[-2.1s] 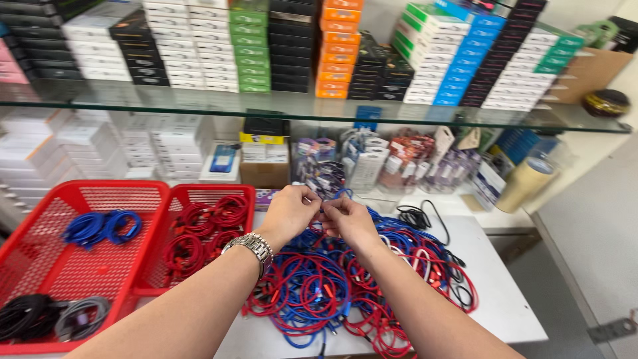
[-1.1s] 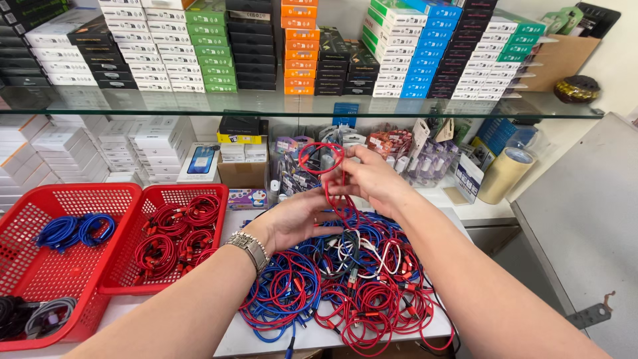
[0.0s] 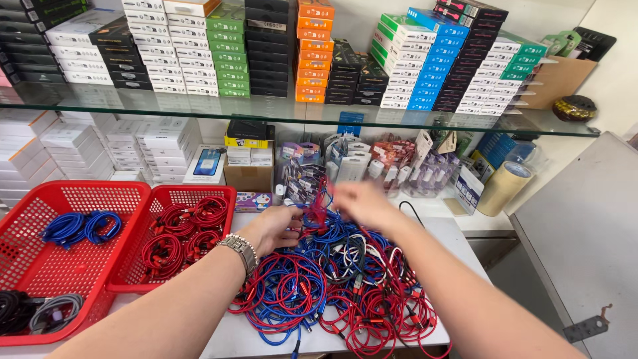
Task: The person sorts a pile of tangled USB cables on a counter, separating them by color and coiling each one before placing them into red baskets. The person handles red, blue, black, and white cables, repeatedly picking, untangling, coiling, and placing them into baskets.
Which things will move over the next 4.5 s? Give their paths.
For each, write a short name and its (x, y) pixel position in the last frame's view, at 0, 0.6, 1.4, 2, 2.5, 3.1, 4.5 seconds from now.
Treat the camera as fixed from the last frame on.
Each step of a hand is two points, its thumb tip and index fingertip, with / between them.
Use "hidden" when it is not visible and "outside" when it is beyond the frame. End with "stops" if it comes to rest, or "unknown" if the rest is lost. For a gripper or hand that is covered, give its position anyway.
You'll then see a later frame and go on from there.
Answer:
red USB cable: (317, 207) (361, 235) (342, 203) (416, 152) (361, 198) (309, 189) (328, 199)
left hand: (300, 212)/(302, 218) (350, 234)/(352, 241) (358, 171)/(367, 186) (297, 141)/(307, 146) (360, 188)/(362, 197) (297, 153)/(299, 167) (277, 176)/(290, 186)
right hand: (333, 200)/(333, 203) (386, 236)/(394, 233) (374, 195)/(389, 163) (441, 155)/(430, 165) (402, 177)/(389, 174) (319, 212)/(316, 214) (380, 209)/(376, 201)

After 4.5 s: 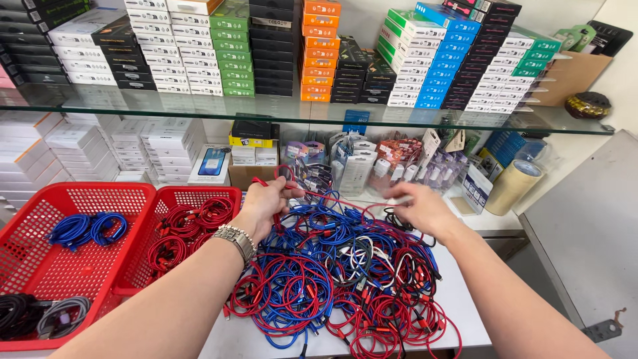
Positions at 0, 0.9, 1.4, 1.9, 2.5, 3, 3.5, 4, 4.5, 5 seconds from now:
red USB cable: (334, 199) (337, 201) (329, 198) (306, 180) (311, 184) (293, 183) (334, 188) (307, 230) (304, 186) (304, 189)
left hand: (282, 177)/(295, 186) (251, 178)/(261, 181) (291, 167)/(299, 185) (280, 150)/(284, 167) (267, 163)/(282, 168) (297, 182)/(301, 191) (320, 153)/(330, 166) (324, 215)/(318, 241) (310, 172)/(310, 171) (290, 214)/(290, 208)
right hand: (388, 209)/(384, 201) (457, 215)/(467, 212) (422, 243)/(428, 242) (334, 190)/(346, 172) (357, 214)/(355, 224) (308, 247)/(305, 266) (354, 197)/(343, 198) (358, 198)/(353, 200) (314, 228)/(306, 229) (337, 192)/(339, 199)

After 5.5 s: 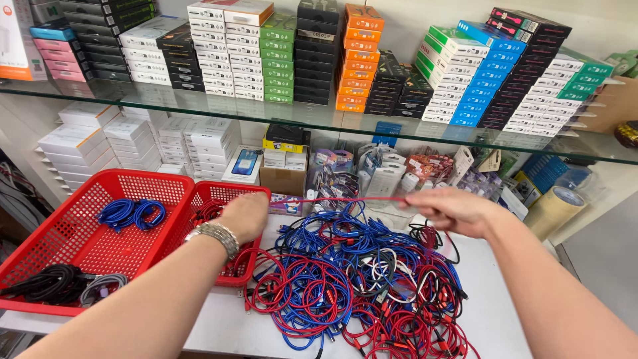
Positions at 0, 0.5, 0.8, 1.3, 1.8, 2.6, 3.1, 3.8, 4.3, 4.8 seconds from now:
red USB cable: (334, 199) (360, 197) (334, 231) (327, 220) (346, 226) (337, 219) (324, 189) (315, 232) (347, 224) (348, 203)
left hand: (258, 211)/(258, 207) (261, 208)/(257, 209) (290, 236)/(284, 246) (329, 192)/(326, 202) (348, 217)/(338, 242) (333, 210)/(311, 225) (309, 151)/(313, 164) (323, 191)/(320, 222) (341, 222)/(342, 227) (340, 204)/(342, 198)
right hand: (412, 199)/(405, 208) (472, 204)/(465, 202) (500, 214)/(516, 209) (366, 215)/(359, 227) (387, 214)/(383, 214) (352, 225)/(342, 219) (364, 225)/(353, 219) (328, 214)/(318, 209) (364, 209)/(357, 212) (365, 192)/(366, 193)

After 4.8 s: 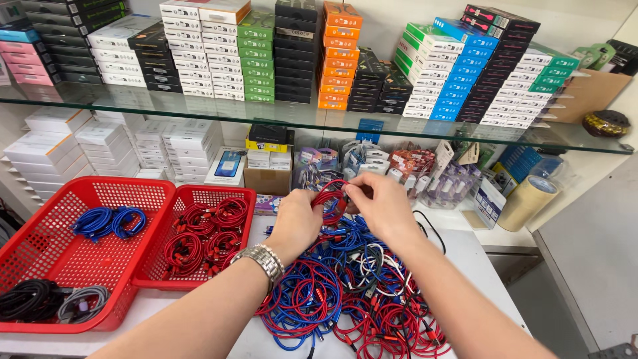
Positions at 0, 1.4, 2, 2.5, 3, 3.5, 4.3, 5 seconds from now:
red USB cable: (331, 200) (226, 221) (191, 242) (217, 248) stops
dark gray USB cable: (371, 262) (371, 262) (371, 262) (371, 262) (370, 262) (367, 234) (451, 234) (354, 227)
left hand: (322, 203)/(323, 197) (206, 224)/(200, 216) (157, 259)/(155, 264) (226, 223)/(229, 222) (337, 231)/(337, 232) (366, 203)/(367, 218) (268, 189)/(281, 187) (351, 194)/(350, 213)
right hand: (346, 190)/(347, 190) (232, 222)/(237, 216) (182, 237)/(191, 231) (249, 211)/(253, 215) (376, 261)/(390, 264) (374, 214)/(371, 213) (507, 215)/(519, 203) (362, 200)/(356, 195)

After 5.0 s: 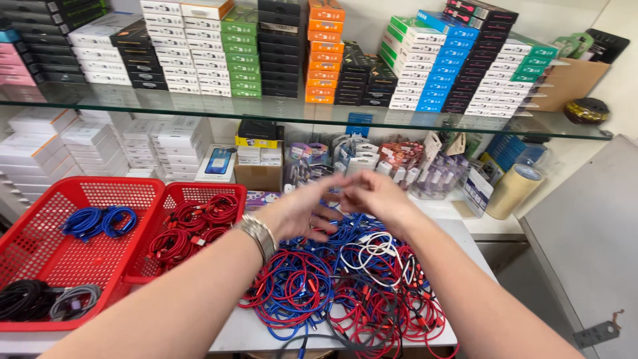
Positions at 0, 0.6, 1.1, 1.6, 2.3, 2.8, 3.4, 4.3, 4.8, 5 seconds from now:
dark gray USB cable: (339, 214) (336, 314) (352, 323) (349, 261) (394, 182) (349, 256) (373, 161) (339, 180) (324, 156) (290, 166)
left hand: (335, 182)/(336, 202) (327, 241)/(327, 247) (343, 321)/(337, 324) (338, 216)/(339, 221) (376, 341)/(374, 278) (356, 224)/(351, 215) (370, 210)/(363, 190) (321, 163)/(325, 180) (297, 150)/(300, 162) (276, 131)/(288, 132)
right hand: (346, 187)/(340, 183) (355, 306)/(354, 281) (362, 306)/(357, 282) (376, 229)/(367, 240) (423, 180)/(411, 178) (446, 172)/(436, 169) (393, 142)/(387, 143) (428, 211)/(445, 207) (376, 160)/(374, 164) (299, 213)/(295, 220)

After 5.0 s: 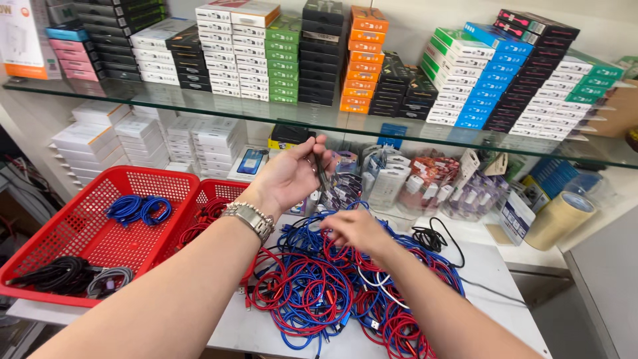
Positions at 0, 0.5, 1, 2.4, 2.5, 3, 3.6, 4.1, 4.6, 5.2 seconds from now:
dark gray USB cable: (321, 175) (338, 197) (328, 197) (335, 204) (347, 222) (328, 195) (339, 214) (347, 214) (359, 214) (356, 195)
left hand: (311, 140)/(322, 142) (337, 183)/(343, 204) (334, 187)/(332, 198) (344, 199)/(335, 213) (343, 221)/(322, 248) (334, 154)/(347, 164) (342, 186)/(352, 201) (337, 208)/(328, 206) (351, 202)/(355, 211) (347, 190)/(354, 196)
right hand: (326, 222)/(321, 228) (381, 172)/(375, 177) (339, 224)/(330, 234) (353, 239)/(340, 237) (370, 223)/(362, 224) (328, 242)/(318, 247) (355, 201)/(345, 201) (375, 202)/(374, 195) (370, 203)/(373, 194) (392, 183)/(374, 186)

